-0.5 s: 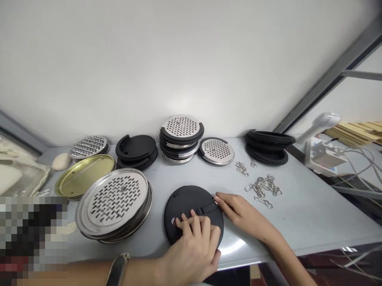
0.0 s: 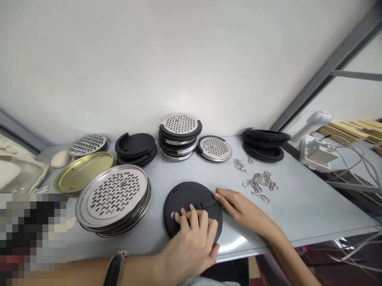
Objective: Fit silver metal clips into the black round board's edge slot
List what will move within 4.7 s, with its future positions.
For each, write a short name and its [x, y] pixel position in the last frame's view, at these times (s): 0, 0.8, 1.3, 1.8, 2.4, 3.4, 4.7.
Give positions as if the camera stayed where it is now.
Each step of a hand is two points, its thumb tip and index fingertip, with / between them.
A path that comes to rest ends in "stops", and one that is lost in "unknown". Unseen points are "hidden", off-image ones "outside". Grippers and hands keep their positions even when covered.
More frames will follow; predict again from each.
left hand: [216, 243]/[204, 224] [198, 234]/[194, 197] unknown

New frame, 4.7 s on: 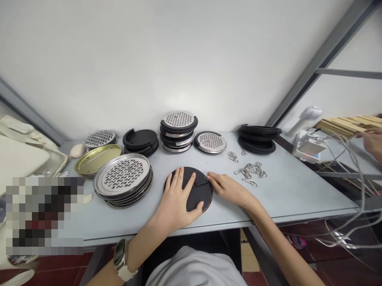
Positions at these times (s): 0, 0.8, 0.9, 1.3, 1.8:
silver metal clip: [207, 177] [208, 178] [207, 177] [214, 183] [208, 172]
right hand: [208, 177]/[212, 187] [209, 178]/[213, 188] [209, 179]/[213, 188] [214, 182]/[221, 193] [209, 173]/[213, 181]

